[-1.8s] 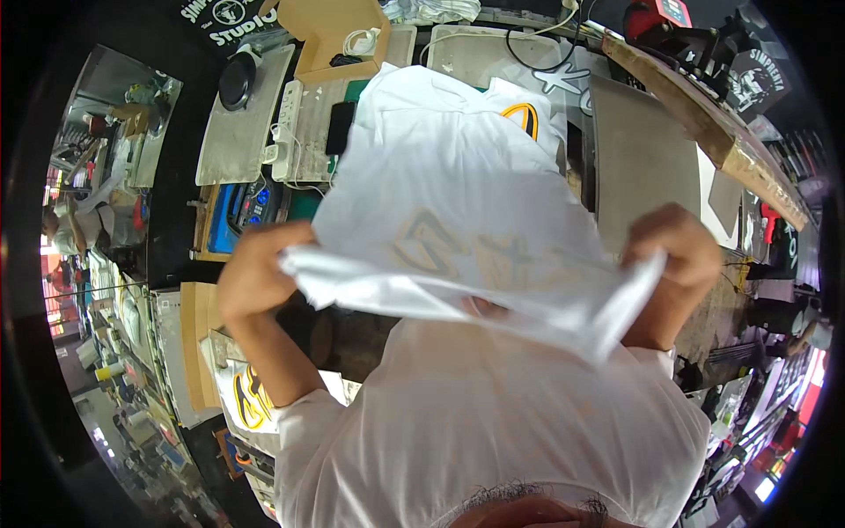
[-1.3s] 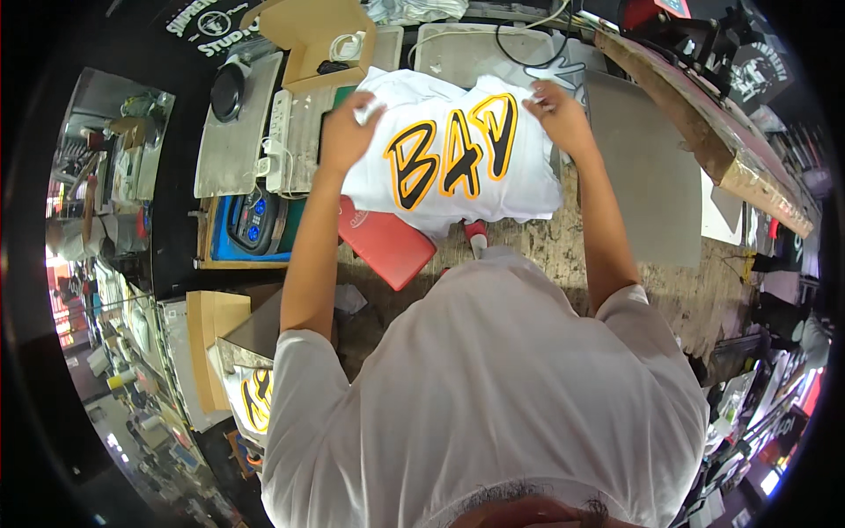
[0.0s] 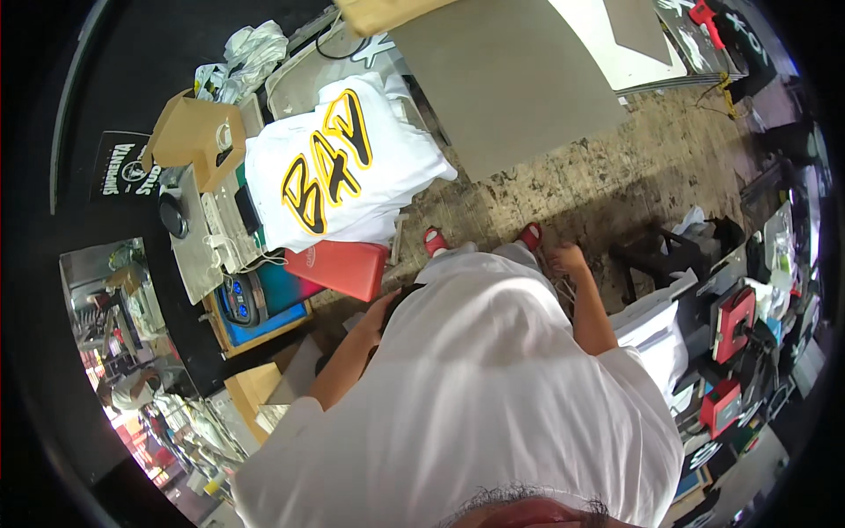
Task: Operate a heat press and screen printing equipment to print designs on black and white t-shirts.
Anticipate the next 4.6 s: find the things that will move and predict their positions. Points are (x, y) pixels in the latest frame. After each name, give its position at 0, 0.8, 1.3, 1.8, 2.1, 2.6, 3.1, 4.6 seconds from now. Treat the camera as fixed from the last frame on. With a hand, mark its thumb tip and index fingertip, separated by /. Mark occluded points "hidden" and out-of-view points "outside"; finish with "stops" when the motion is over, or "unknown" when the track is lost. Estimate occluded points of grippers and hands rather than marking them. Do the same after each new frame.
left hand: (401, 285)/(415, 292) (430, 243)/(443, 253) (382, 226)/(394, 238) (381, 223)/(390, 235) (390, 219)/(397, 236) (438, 216)/(430, 227) (548, 204)/(527, 201) (781, 99)/(777, 99)
right hand: (553, 243)/(553, 246) (579, 244)/(578, 245) (549, 227)/(548, 230) (544, 261)/(540, 266) (539, 269)/(535, 269) (555, 267)/(556, 269) (645, 222)/(646, 222) (783, 161)/(781, 160)

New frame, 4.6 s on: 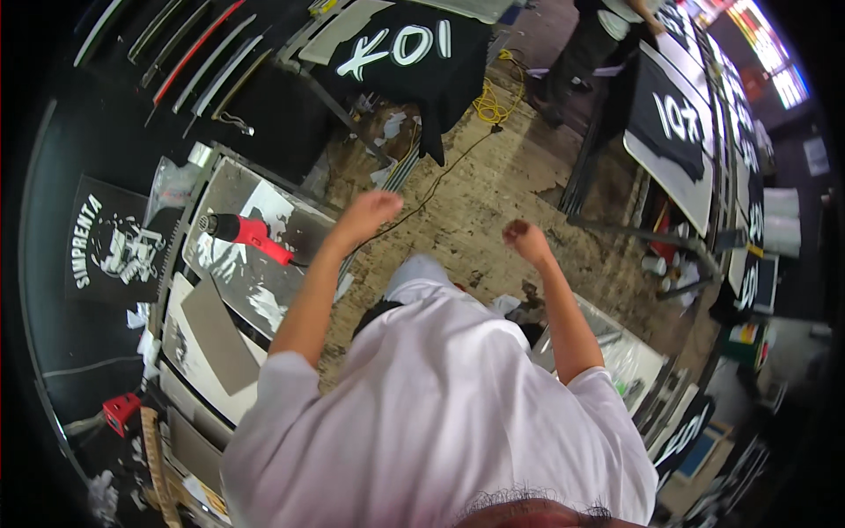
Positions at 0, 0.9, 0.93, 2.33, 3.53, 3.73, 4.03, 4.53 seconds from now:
black shirt with white KOI print: (403, 55) (409, 79) (405, 80) (439, 34) (620, 95) (623, 92) (623, 87) (621, 53)
left hand: (396, 201)/(397, 202) (328, 78)/(316, 93) (324, 80)/(310, 96) (368, 49)/(368, 35) (562, 15)/(570, 16) (578, 17)/(584, 19) (584, 17)/(590, 23) outside/(610, 4)
right hand: (510, 231)/(507, 231) (460, 55)/(463, 56) (458, 53)/(461, 54) outside (693, 133)/(692, 123) (696, 129)/(697, 125) (686, 115)/(691, 121) (664, 93)/(665, 93)

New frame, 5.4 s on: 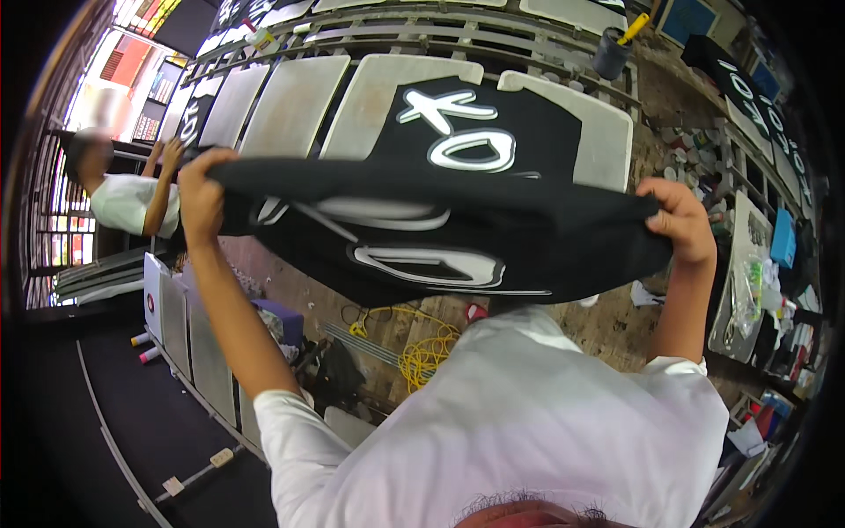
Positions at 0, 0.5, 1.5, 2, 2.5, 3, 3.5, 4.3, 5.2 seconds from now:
black shirt with white KOI print: (429, 231) (467, 173) (474, 172) (480, 178) (474, 172) (475, 173) (464, 176) (467, 177) hidden
left hand: (226, 175)/(239, 157) (363, 125)/(361, 132) (348, 208)/(342, 213) (353, 210)/(344, 215) (360, 209)/(361, 213) (357, 204)/(359, 215) (358, 207)/(355, 218) (386, 320)/(387, 335) (406, 355)/(404, 359)
right hand: (648, 219)/(637, 209) (571, 153)/(579, 152) (566, 263)/(565, 257) (583, 293)/(583, 284) (564, 277)/(554, 277) (557, 283)/(552, 287) (572, 290)/(574, 302) (542, 241)/(546, 255) (548, 316)/(552, 324)

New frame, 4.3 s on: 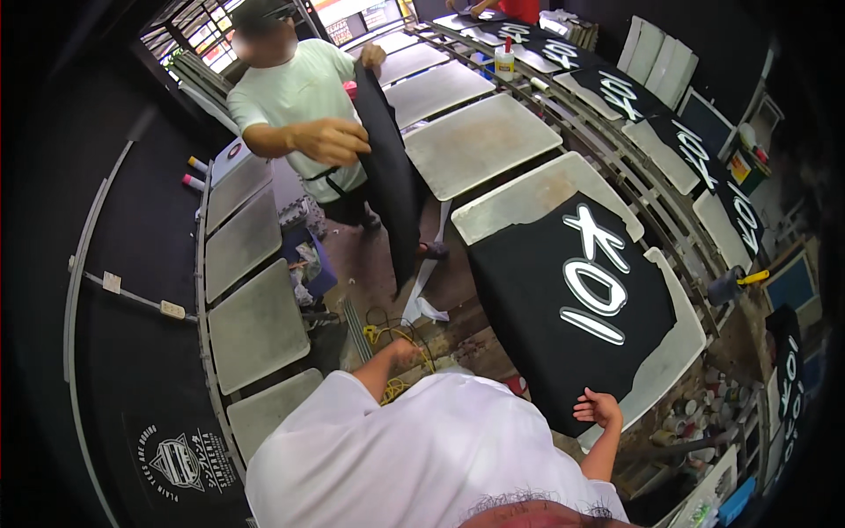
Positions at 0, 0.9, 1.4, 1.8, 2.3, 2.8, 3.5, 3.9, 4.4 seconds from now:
stack of black shirts with white KOI print: hidden (569, 299) (569, 299) (569, 299) (584, 308) (570, 302) (589, 460) outside outside
left hand: (425, 346)/(415, 357) (404, 383)/(398, 384) (468, 355)/(460, 358) (486, 280)/(479, 279) (495, 256)/(490, 247) (482, 254)/(487, 255) (665, 264)/(666, 271) (758, 467)/(761, 472) unknown
right hand: (588, 386)/(581, 398) (541, 443)/(537, 451) (566, 423)/(565, 422) (572, 415)/(570, 414) (574, 419)/(571, 424) (570, 412)/(569, 418) outside outside outside

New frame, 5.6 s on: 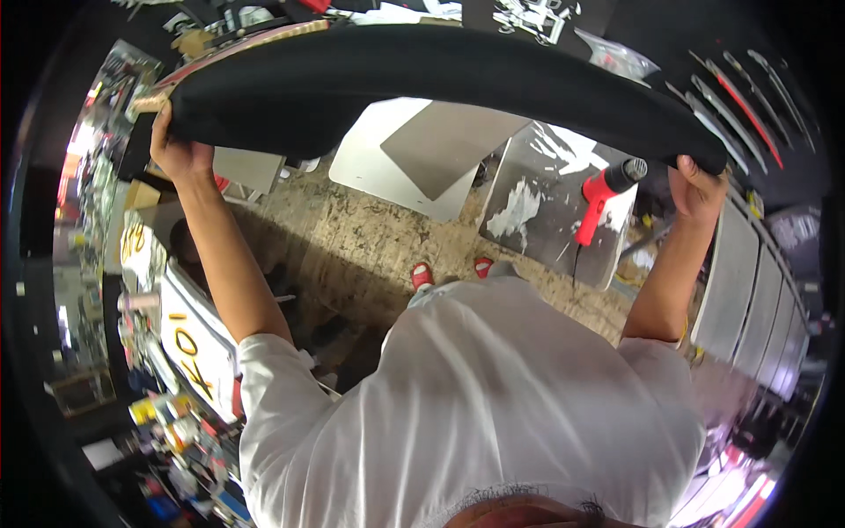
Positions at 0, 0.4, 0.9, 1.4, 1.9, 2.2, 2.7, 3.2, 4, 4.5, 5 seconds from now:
stack of black shirts with white KOI print: (436, 66) (434, 171) stops
red heat press upper plate with lever handle: (231, 53) (231, 53) (231, 53) (231, 53) (231, 53) (231, 53) (231, 53) (231, 53) (231, 53) (221, 74) (212, 98)
left hand: (164, 112)/(178, 91) (331, 236)/(329, 238) (368, 184)/(348, 165) (399, 203)/(378, 178) (424, 220)/(410, 188) (416, 214)/(403, 182) (372, 223)/(350, 202) (317, 280)/(323, 284) (265, 170)/(254, 151) (242, 195)/(248, 169) (205, 152)/(211, 150)
right hand: (684, 160)/(684, 121) (530, 309)/(534, 306) (511, 237)/(513, 234) (494, 205)/(514, 179) (447, 202)/(453, 171) (452, 196)/(456, 168) (451, 184)/(464, 156) (381, 96)/(400, 80) (148, 19)/(154, 8) unknown

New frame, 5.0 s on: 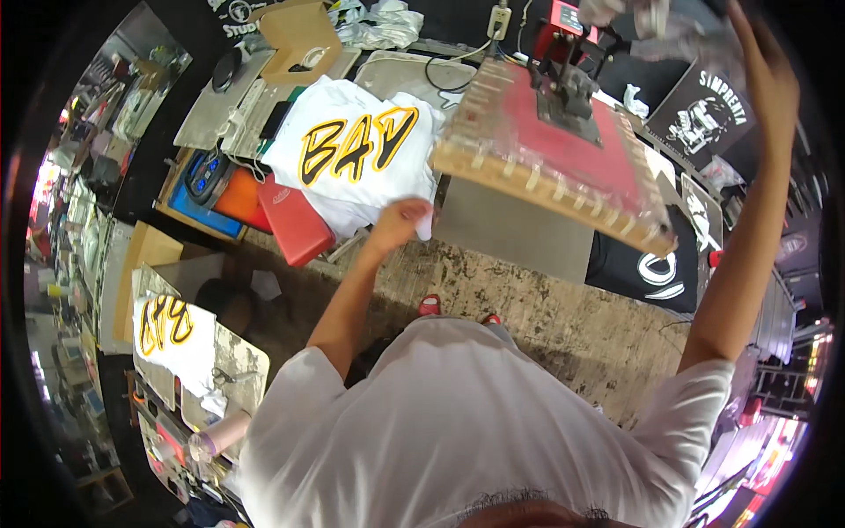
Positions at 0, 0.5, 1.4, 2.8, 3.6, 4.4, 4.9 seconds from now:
red heat press upper plate with lever handle: (561, 145) (522, 169) (510, 180) (522, 180) stops
left hand: (425, 210)/(428, 207) (585, 236)/(587, 209) (557, 228)/(550, 188) (556, 235)/(563, 205) stops
right hand: (737, 15)/(737, 19) (539, 234)/(542, 227) (531, 216)/(543, 191) (527, 218)/(537, 199) (525, 218)/(533, 204) stops

